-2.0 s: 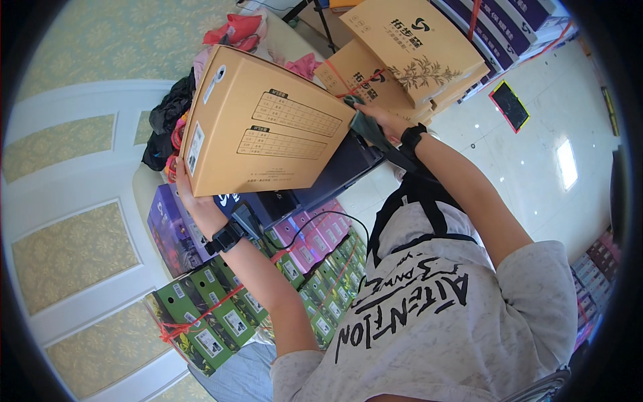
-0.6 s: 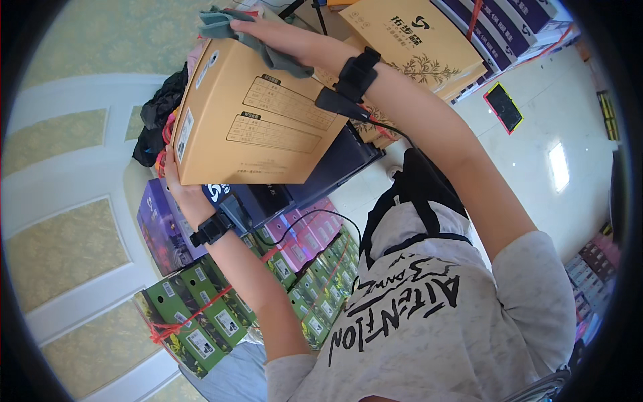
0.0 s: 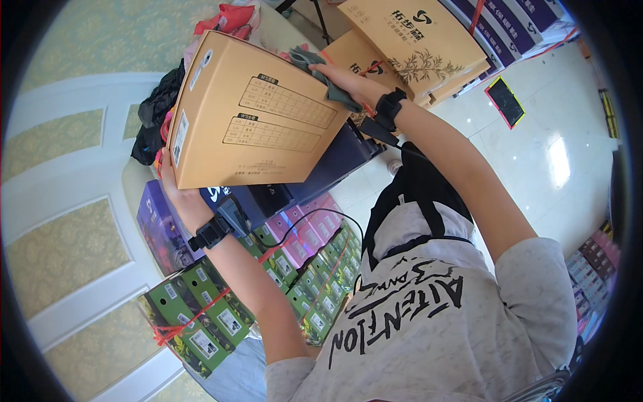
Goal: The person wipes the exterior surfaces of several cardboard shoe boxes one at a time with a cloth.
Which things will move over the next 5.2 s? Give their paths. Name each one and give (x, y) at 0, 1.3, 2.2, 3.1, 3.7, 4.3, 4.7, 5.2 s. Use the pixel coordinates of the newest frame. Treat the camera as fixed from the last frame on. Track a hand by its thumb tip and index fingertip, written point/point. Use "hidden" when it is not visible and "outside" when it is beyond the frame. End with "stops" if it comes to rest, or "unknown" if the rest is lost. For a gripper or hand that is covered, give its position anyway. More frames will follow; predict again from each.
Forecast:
grey-green cloth: (323, 76) (362, 113) (365, 120) (366, 108) stops
right hand: (308, 64)/(305, 78) (359, 96)/(353, 99) (364, 102)/(358, 105) (368, 86)/(361, 92) stops

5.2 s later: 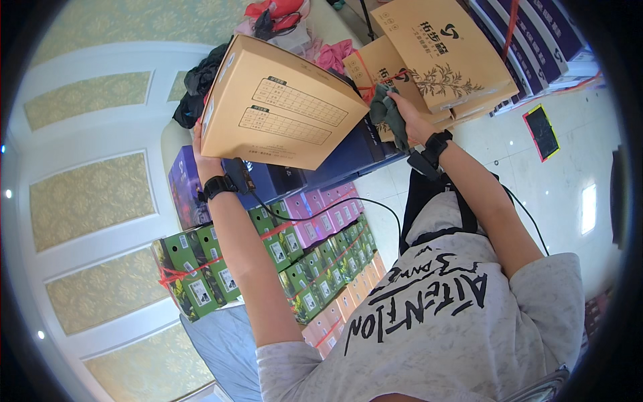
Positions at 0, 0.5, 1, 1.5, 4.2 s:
tan cardboard shoe box: (279, 104) (279, 105) (281, 103) (272, 119) (277, 124)
grey-green cloth: (387, 113) (390, 114) (349, 46) (227, 69) (222, 80)
left hand: (196, 123)/(204, 116) (194, 124)/(207, 114) (195, 124)/(206, 114) (192, 139)/(204, 129) (66, 231)/(58, 184)
right hand: (389, 90)/(381, 97) (392, 93)/(387, 100) (347, 35)/(349, 21) (214, 80)/(208, 73) (226, 74)/(219, 65)

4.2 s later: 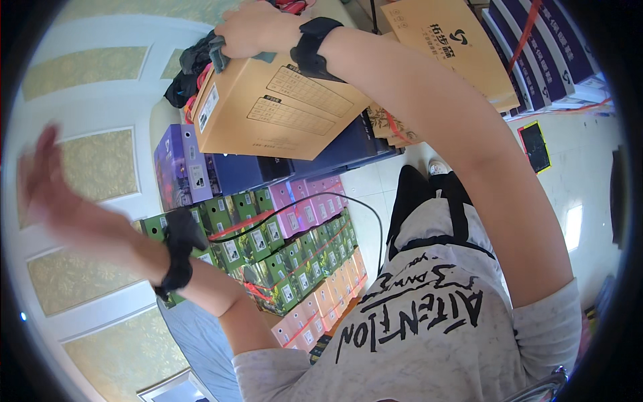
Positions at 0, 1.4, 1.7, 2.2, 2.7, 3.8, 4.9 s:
grey-green cloth: (226, 50) (224, 51) (222, 52) (222, 50) (220, 48) (222, 47) (235, 65)
left hand: (41, 194)/(39, 141) (201, 77)/(209, 83) (201, 78)/(207, 82) (200, 77)/(209, 80) (198, 76)/(204, 78) (201, 75)/(210, 81) (212, 101)/(205, 97)
right hand: (232, 45)/(225, 35) (229, 44)/(232, 40) (228, 44)/(230, 39) (227, 42)/(229, 37) (227, 39)/(230, 37) (230, 39)/(231, 33) (246, 55)/(241, 41)

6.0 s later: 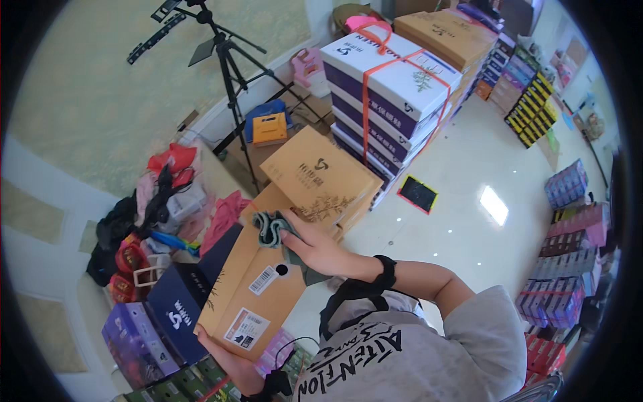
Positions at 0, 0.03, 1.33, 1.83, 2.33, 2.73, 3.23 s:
tan cardboard shoe box: (251, 281) (251, 278) (402, 45) (381, 46) stops
grey-green cloth: (281, 239) (282, 235) (468, 60) (469, 137) (414, 213) (385, 226) (357, 225)
left hand: (194, 325)/(210, 304) (192, 323)/(208, 300) (414, 72)/(376, 50) (483, 141)/(482, 134) (493, 240)/(476, 239) (382, 352)/(371, 362) (303, 393)/(286, 386)
right hand: (282, 230)/(274, 210) (283, 228)/(275, 207) (469, 50)/(458, 43) (470, 116)/(462, 115) (403, 200)/(403, 210) (377, 210)/(374, 226) (350, 208)/(349, 227)

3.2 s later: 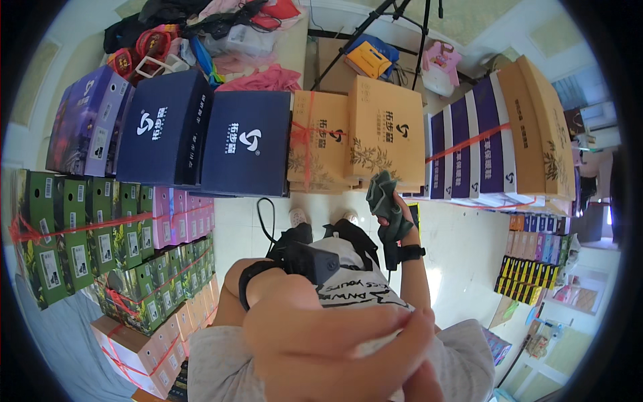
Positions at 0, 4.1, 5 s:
grey-green cloth: (387, 206) (237, 184) (340, 178)
left hand: outside (231, 187)/(230, 173) (312, 155)/(309, 142)

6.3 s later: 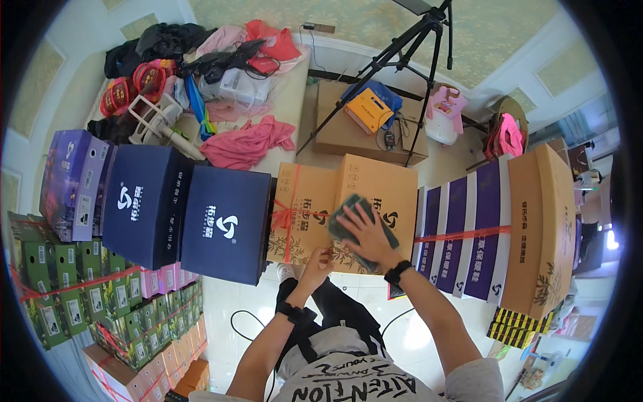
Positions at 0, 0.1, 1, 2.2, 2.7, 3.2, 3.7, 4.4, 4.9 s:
grey-green cloth: (362, 229) (365, 202) (395, 199) (366, 246) (354, 257) (406, 262) (397, 281) (397, 256) (366, 227)
tan cardboard shoe box: (375, 213) (375, 213) (375, 213) (375, 213) (375, 213) (377, 217) (372, 219) (333, 277) (321, 257)
left hand: (334, 263)/(329, 249) (334, 263)/(329, 250) (333, 265)/(329, 251) (335, 265)/(330, 253) (318, 251)/(324, 250) (338, 256)/(333, 247) (321, 251)/(323, 247) (268, 273)/(282, 282) (299, 300)/(270, 238)
right hand: (345, 238)/(341, 213) (350, 206)/(348, 184) (381, 197)/(382, 178) (357, 255)/(356, 235) (348, 267)/(344, 246) (418, 255)/(424, 244) (406, 272)/(409, 262) (407, 257)/(412, 236) (357, 247)/(359, 224)

